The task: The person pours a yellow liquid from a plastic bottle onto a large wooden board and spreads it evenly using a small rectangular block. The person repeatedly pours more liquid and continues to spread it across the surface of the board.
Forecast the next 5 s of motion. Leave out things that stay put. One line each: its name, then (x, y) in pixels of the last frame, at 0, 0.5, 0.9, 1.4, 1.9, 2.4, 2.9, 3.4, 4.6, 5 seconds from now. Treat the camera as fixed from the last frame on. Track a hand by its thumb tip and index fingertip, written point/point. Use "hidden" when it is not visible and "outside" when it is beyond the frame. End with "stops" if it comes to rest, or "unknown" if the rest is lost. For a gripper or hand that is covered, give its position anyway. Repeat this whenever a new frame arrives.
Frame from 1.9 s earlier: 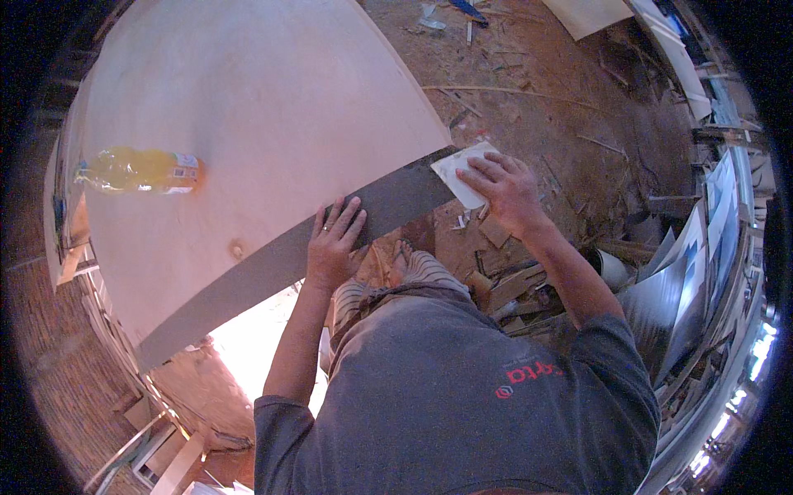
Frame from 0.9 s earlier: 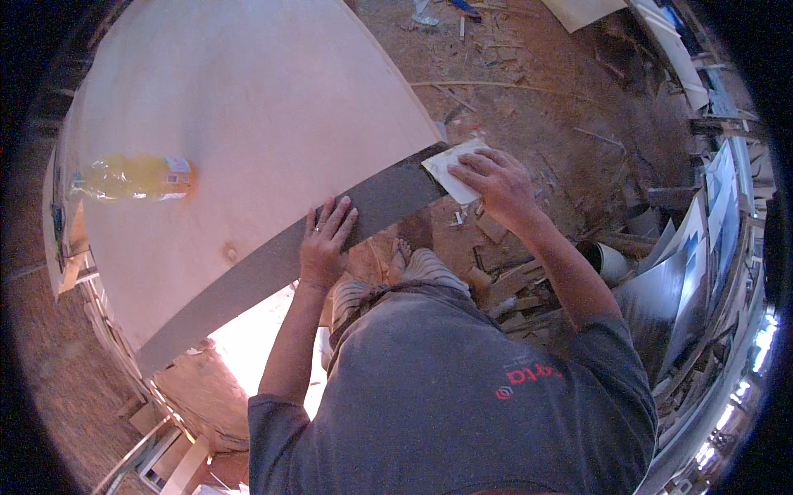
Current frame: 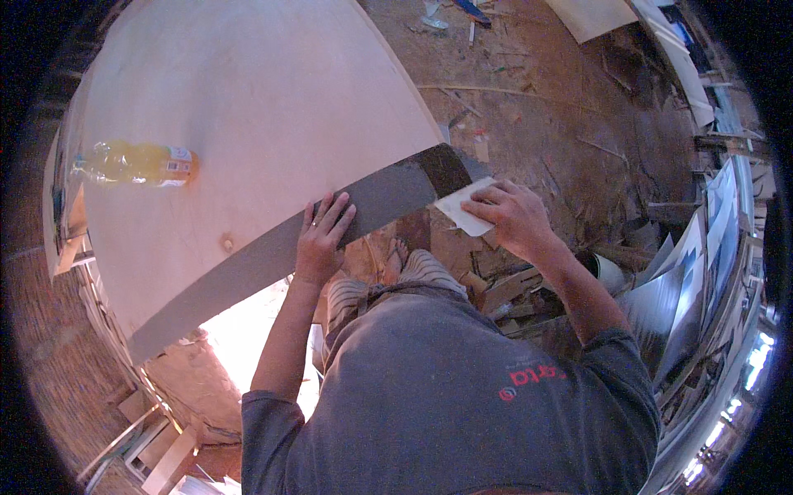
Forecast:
white rectangular glue spreader: (471, 207) (434, 174) (440, 203) (408, 191) (409, 184) (417, 241) (382, 199) (390, 217) (366, 261) (422, 237)
left hand: (340, 235)/(352, 207) (341, 234)/(355, 207) (347, 232)/(360, 205) (337, 261)/(329, 221) (300, 269)/(297, 242) (296, 269)/(298, 241) (296, 267)/(300, 240) (298, 267)/(302, 240) (305, 269)/(305, 242) (306, 278)/(298, 244)
right hand: (490, 219)/(467, 204) (447, 191)/(427, 170) (457, 221)/(436, 202) (427, 212)/(402, 189) (426, 201)/(401, 181) (435, 257)/(416, 239) (405, 216)/(376, 196) (411, 236)/(386, 214) (385, 275)/(362, 258) (423, 268)/(423, 242)

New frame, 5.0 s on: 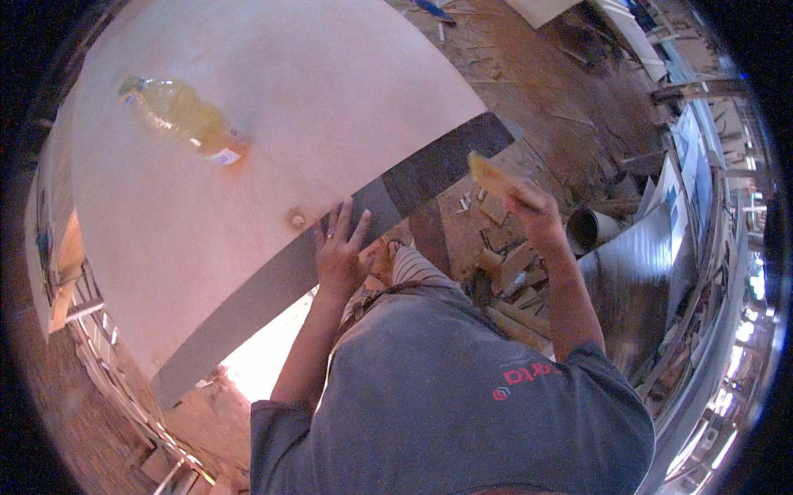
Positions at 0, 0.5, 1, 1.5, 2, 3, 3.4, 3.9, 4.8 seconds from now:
white rectangular glue spreader: (498, 181) (392, 211) (394, 197) (398, 204) (418, 231) (369, 234) (353, 251) (332, 243) (384, 220)
left hand: (375, 252)/(368, 215) (314, 290)/(299, 264) (317, 284)/(306, 259) (318, 283)/(307, 258) (320, 281)/(310, 256) (321, 282)/(311, 255) (317, 287)/(301, 257) (286, 309)/(269, 286) (283, 311)/(267, 289)
right hand: (504, 206)/(499, 185) (419, 223)/(391, 204) (418, 211)/(389, 195) (422, 216)/(394, 200) (437, 240)/(418, 227) (395, 247)/(368, 233) (381, 262)/(352, 248) (353, 260)/(326, 240) (411, 238)/(382, 218)

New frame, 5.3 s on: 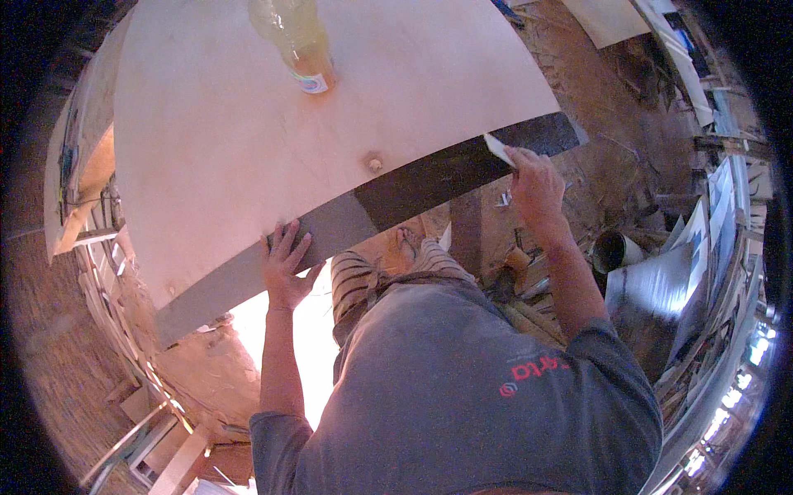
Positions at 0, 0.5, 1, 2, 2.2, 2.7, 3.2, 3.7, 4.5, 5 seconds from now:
clear plastic bottle of yellow glue: (295, 37) (295, 37) (295, 37) (295, 37) (295, 37) (295, 37) (295, 37) (302, 17) (153, 157) (105, 227)
white rectangular glue spreader: (501, 151) (410, 232) (379, 217) (398, 262) (379, 228) (388, 203) (452, 236) (512, 267) (348, 225) (240, 284)
left hand: (320, 263)/(311, 236) (326, 267)/(323, 230) (298, 278)/(290, 248) (294, 278)/(290, 251) (294, 278)/(290, 251) (292, 275)/(289, 251) (289, 259)/(266, 228) (326, 33)/(296, 12) (162, 176)/(160, 129) (123, 206)/(131, 192)
right hand: (516, 171)/(508, 150) (440, 250)/(425, 233) (402, 230)/(383, 211) (415, 271)/(398, 254) (399, 246)/(382, 226) (403, 223)/(392, 205) (453, 259)/(459, 243) (517, 281)/(512, 256) (364, 221)/(355, 211) (251, 275)/(247, 261)

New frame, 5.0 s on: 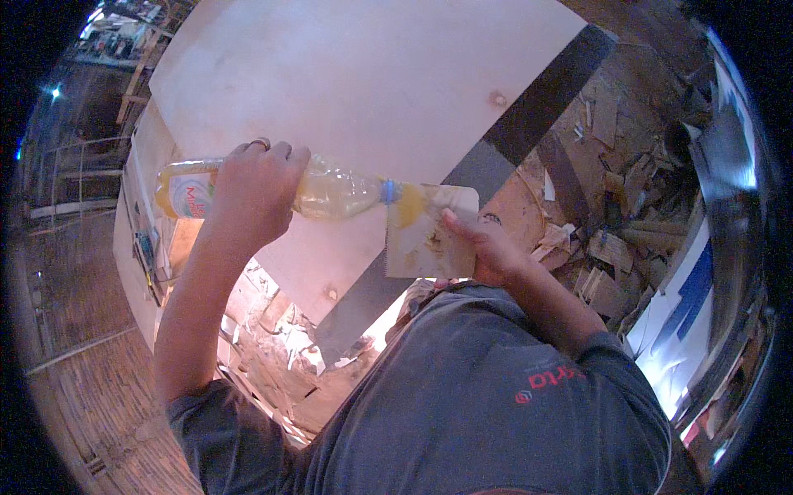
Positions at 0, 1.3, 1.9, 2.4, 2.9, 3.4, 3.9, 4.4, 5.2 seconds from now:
clear plastic bottle of yellow glue: (275, 189) (324, 187) (343, 188) (339, 149) (289, 159) stops
white rectangular glue spreader: (431, 231) (461, 219) (473, 212) (466, 221) (517, 157) (512, 149) (513, 159) (500, 173) (497, 176)
left hand: (279, 186)/(291, 164) (315, 195)/(326, 163) (335, 203)/(335, 165) (355, 176)/(333, 145) (325, 158)/(294, 145) (384, 240)/(331, 224) (419, 279)/(406, 259) (418, 281)/(407, 259) (408, 284)/(407, 259)
right hand: (448, 210)/(427, 213) (475, 194)/(449, 205) (491, 186)/(461, 200) (485, 221)/(466, 208) (533, 173)/(510, 152) (528, 164)/(505, 145) (530, 167)/(508, 158) (522, 184)/(497, 172) (517, 187)/(492, 176)

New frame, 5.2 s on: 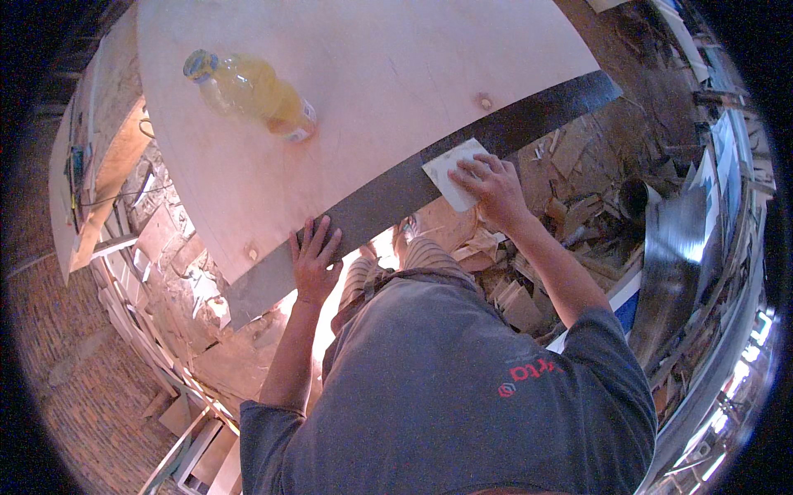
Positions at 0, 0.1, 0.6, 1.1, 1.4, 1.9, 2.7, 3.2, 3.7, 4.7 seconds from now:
white rectangular glue spreader: (457, 173) (462, 190) (427, 182) (428, 177) (444, 218) (399, 200) (419, 247) (371, 217) (378, 233) (348, 227)
left hand: (334, 257)/(339, 232) (334, 257)/(339, 232) (335, 257)/(340, 231) (337, 257)/(342, 230) (340, 259)/(344, 230) (334, 265)/(333, 234) (315, 274)/(319, 245) (314, 269)/(318, 243) (308, 269)/(314, 243) (278, 298)/(279, 275)
right hand: (474, 189)/(453, 172) (478, 205)/(459, 188) (446, 200)/(426, 183) (446, 191)/(423, 176) (457, 230)/(439, 213) (417, 217)/(395, 199) (427, 271)/(412, 243) (391, 234)/(366, 216) (395, 255)/(372, 233) (368, 243)/(341, 227)

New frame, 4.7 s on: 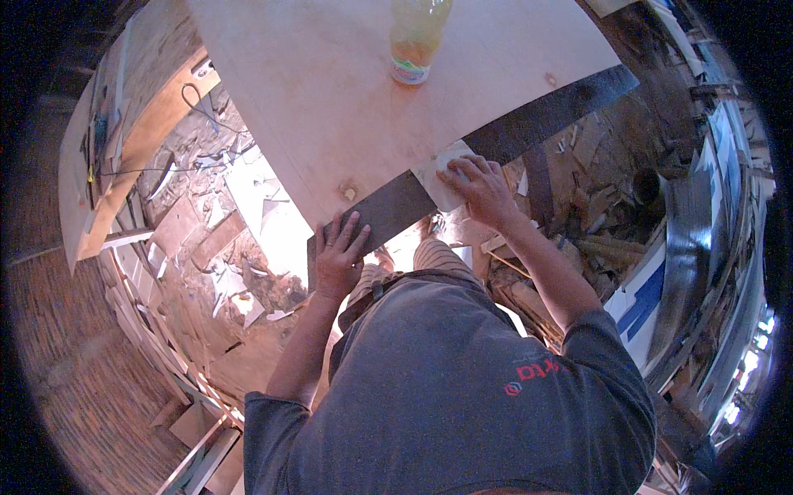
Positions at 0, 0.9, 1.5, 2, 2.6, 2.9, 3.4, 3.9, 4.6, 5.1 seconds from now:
clear plastic bottle of yellow glue: (418, 35) (418, 35) (418, 35) (418, 35) (418, 35) (418, 35) (418, 35) (418, 35) (418, 35) (405, 21)
white rectangular glue spreader: (446, 176) (421, 198) (446, 230) (402, 206) (427, 236) (466, 183) (516, 133) (446, 247) (568, 156) (547, 145)
left hand: (359, 256)/(368, 227) (360, 260)/(370, 232) (363, 255)/(372, 228) (352, 265)/(354, 235) (352, 267)/(354, 239) (349, 267)/(353, 238) (347, 265)/(352, 238) (344, 266)/(350, 239) (400, 75)/(360, 41) (425, 47)/(398, 21)
right hand: (464, 193)/(442, 174) (442, 214)/(421, 196) (462, 249)/(442, 228) (424, 225)/(402, 206) (448, 257)/(427, 234) (483, 208)/(468, 181) (522, 155)/(520, 140) (466, 250)/(449, 241) (578, 166)/(567, 153) (559, 146)/(542, 140)

